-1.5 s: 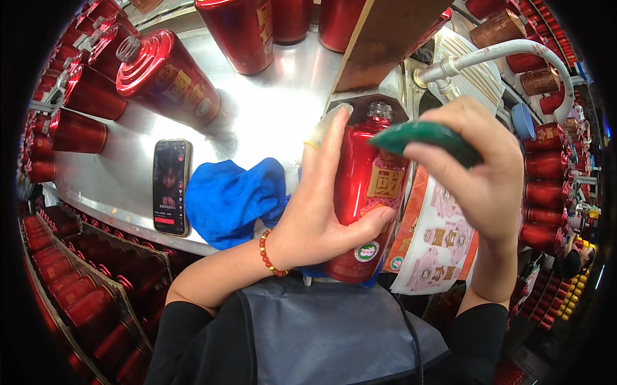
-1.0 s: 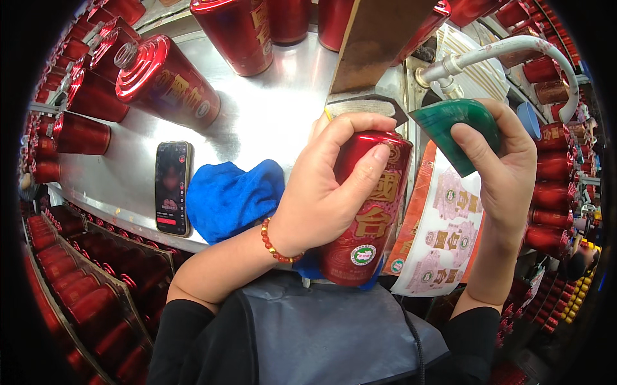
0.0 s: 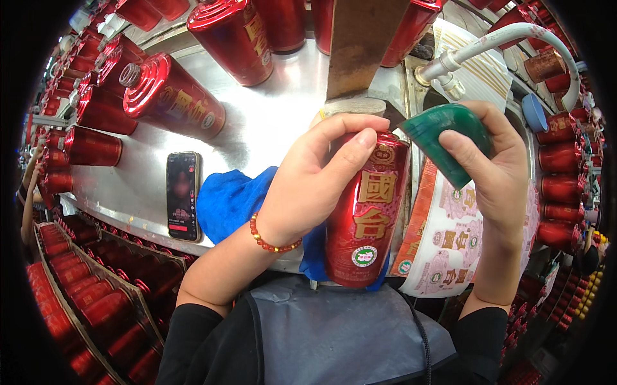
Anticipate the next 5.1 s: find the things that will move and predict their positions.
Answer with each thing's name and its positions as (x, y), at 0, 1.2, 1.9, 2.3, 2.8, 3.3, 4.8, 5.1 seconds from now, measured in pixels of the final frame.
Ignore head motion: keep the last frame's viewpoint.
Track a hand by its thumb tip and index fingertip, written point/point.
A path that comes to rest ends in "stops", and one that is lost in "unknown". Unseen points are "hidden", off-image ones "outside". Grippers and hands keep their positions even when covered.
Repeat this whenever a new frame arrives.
green squeegee: (446, 138) (423, 132) (368, 250) (399, 203) (418, 210) (445, 210) (416, 200) (376, 273)
left hand: (372, 137)/(386, 127) (377, 188)/(348, 115) (376, 274)/(327, 149) unknown
right hand: (441, 134)/(445, 116) (413, 142)/(413, 115) (398, 252)/(383, 224) (421, 209)/(412, 184) (415, 205)/(421, 199) (448, 201)/(449, 195) (407, 202)/(414, 175) (388, 286)/(369, 278)

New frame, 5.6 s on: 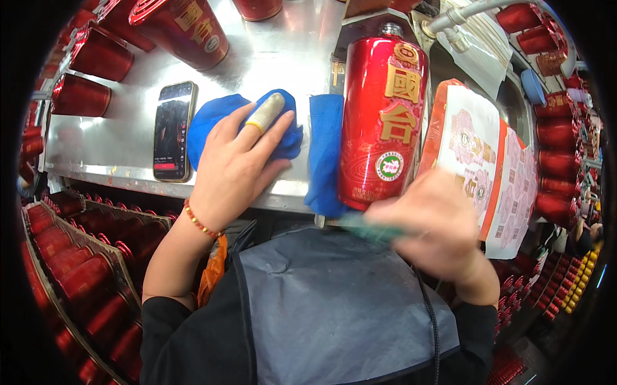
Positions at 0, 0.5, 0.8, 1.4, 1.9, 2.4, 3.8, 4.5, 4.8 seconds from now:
red liquor bottle: (383, 117) (383, 117) (383, 117) (383, 117) (363, 116) (375, 120) (376, 118) (380, 120) (382, 122)
green squeegee: (376, 229) (489, 208) (477, 215) (518, 199) (526, 160) (513, 205) (422, 213) (419, 198) (419, 198)
blue wiping cloth: (241, 130) (370, 105) (358, 153) (266, 108) stops
pink decal with gold square emblem: hidden hidden (535, 183) (510, 167) (508, 150) (486, 147) (391, 133) stops
left hand: (280, 163)/(290, 116) (408, 186)/(433, 173) (370, 228)/(363, 225) (358, 223)/(368, 171) (341, 205)/(326, 130) (365, 208)/(337, 105) (369, 163)/(338, 92) (398, 112)/(374, 69) (399, 106)/(377, 63)
right hand: (390, 222)/(375, 211) (472, 212)/(492, 201) (465, 220)/(481, 204) (521, 170)/(519, 167) (516, 137)/(514, 138) (515, 164)/(513, 158) (401, 169)/(403, 110) (405, 146)/(391, 112) (404, 143)/(395, 111)

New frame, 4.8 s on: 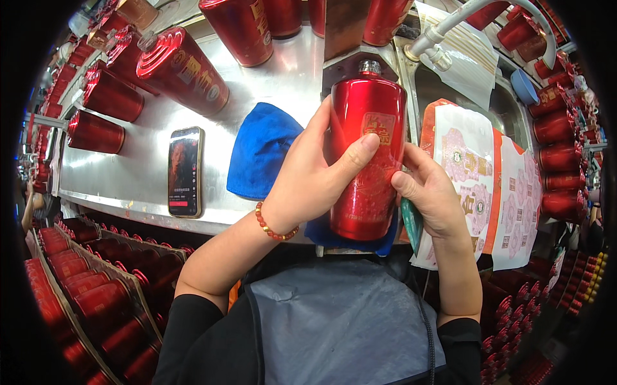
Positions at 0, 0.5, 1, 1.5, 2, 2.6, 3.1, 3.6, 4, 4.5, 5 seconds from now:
green squeegee: (412, 221) (415, 230) (418, 222) (417, 226) (419, 220) (418, 221) (418, 223) (417, 222) (396, 161) (432, 131) (442, 162)
pink decal with gold square emblem: (373, 164) (375, 161) (375, 159) (375, 158) (377, 158) (376, 158) (377, 160) (374, 165) (372, 178) (369, 171) (371, 164)
left hand: (378, 139)/(359, 99) (360, 173)/(340, 123) (355, 169)/(345, 128) (359, 167)/(357, 127) (359, 166)/(356, 126) (360, 172)/(350, 122) (362, 177)/(345, 123) (357, 182)/(336, 126) (356, 192)/(332, 127) (351, 190)/(333, 130) (354, 200)/(329, 125)
right hand: (390, 172)/(384, 140) (394, 183)/(389, 143) (393, 176)/(382, 145) (391, 182)/(384, 144) (395, 174)/(387, 140) (393, 177)/(386, 143) (390, 182)/(385, 143) (401, 171)/(388, 141) (401, 169)/(396, 135) (427, 149)/(426, 128) (438, 169)/(443, 149)

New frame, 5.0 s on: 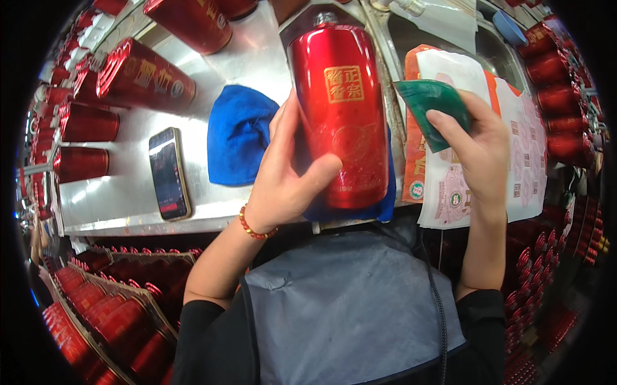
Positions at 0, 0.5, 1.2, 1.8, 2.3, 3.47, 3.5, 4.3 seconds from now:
green squeegee: (433, 109) (392, 222) (367, 230) (412, 163) (391, 166) (386, 42) (403, 34) (484, 99)
pink decal with gold square emblem: (351, 123) (368, 117) (377, 117) (347, 117) (338, 118) (366, 121) (366, 119) (319, 109)
left hand: (341, 166)/(301, 92) (361, 191)/(300, 86) (365, 189)/(302, 91) (351, 195)/(288, 94) (351, 195)/(297, 96) (358, 188)/(297, 93) (358, 187)/(295, 91) (356, 204)/(319, 111)
right hand: (430, 117)/(431, 94) (419, 217)/(403, 194) (399, 220)/(374, 202) (408, 175)/(409, 151) (404, 162)/(398, 141) (385, 95)/(364, 76) (397, 61)/(374, 40) (488, 94)/(483, 77)

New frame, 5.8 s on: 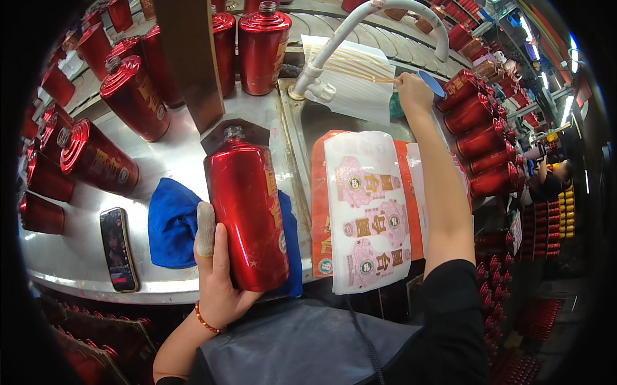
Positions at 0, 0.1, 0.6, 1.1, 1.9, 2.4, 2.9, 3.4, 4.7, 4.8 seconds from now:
green squeegee: (396, 106) (398, 108) (409, 101) (411, 105) (398, 108) (414, 122) (457, 309) (369, 329) (340, 296) (340, 296)
thin gold decal strip: hidden hidden hidden hidden hidden (367, 78) (388, 287) hidden (281, 276) (282, 275)
left hand: (266, 278)/(218, 223) (267, 278)/(219, 221) (270, 286)/(224, 218) (268, 283)/(225, 223) (264, 279)/(224, 223) (268, 311)/(224, 249) (373, 328)/(385, 278) (308, 326)/(302, 320) (253, 281)/(248, 285) (253, 281)/(247, 285)
right hand: (393, 81)/(399, 81) (395, 83)/(400, 83) (403, 85)/(399, 87) (405, 82)/(401, 87) (386, 91)/(391, 100) (407, 85)/(407, 87) (453, 269)/(463, 255) (343, 307)/(336, 270) (305, 264)/(310, 266) (305, 264)/(310, 266)

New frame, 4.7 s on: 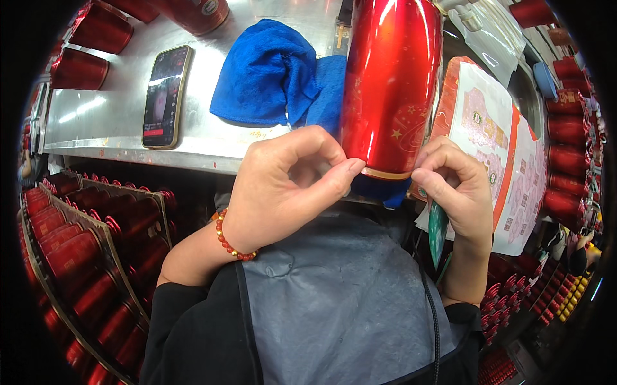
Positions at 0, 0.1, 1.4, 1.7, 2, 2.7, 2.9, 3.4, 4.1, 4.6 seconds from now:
red liquor bottle: (390, 85) (390, 85) (396, 79) (392, 81) (394, 81) (384, 80) (384, 78) (379, 83) (378, 89) (379, 88)
thin gold decal strip: (386, 175) (386, 175) (391, 172) (393, 175) (387, 174) (376, 174) (375, 174) (379, 177) stops
left hand: (353, 168)/(339, 171) (351, 168)/(338, 171) (358, 192)/(362, 142) (352, 206)/(366, 188) (348, 197)/(350, 152) (364, 162)/(350, 70) (355, 161)/(345, 70) (336, 206)/(352, 183) (368, 175)/(358, 76) (341, 208)/(361, 190)
right hand: (414, 175)/(418, 179) (414, 175)/(418, 179) (414, 173)/(422, 174) (413, 174)/(421, 176) (412, 173)/(418, 176) (412, 180)/(418, 185) (413, 179)/(418, 184) (402, 174)/(410, 179) (413, 178)/(420, 184) (402, 174)/(407, 179)

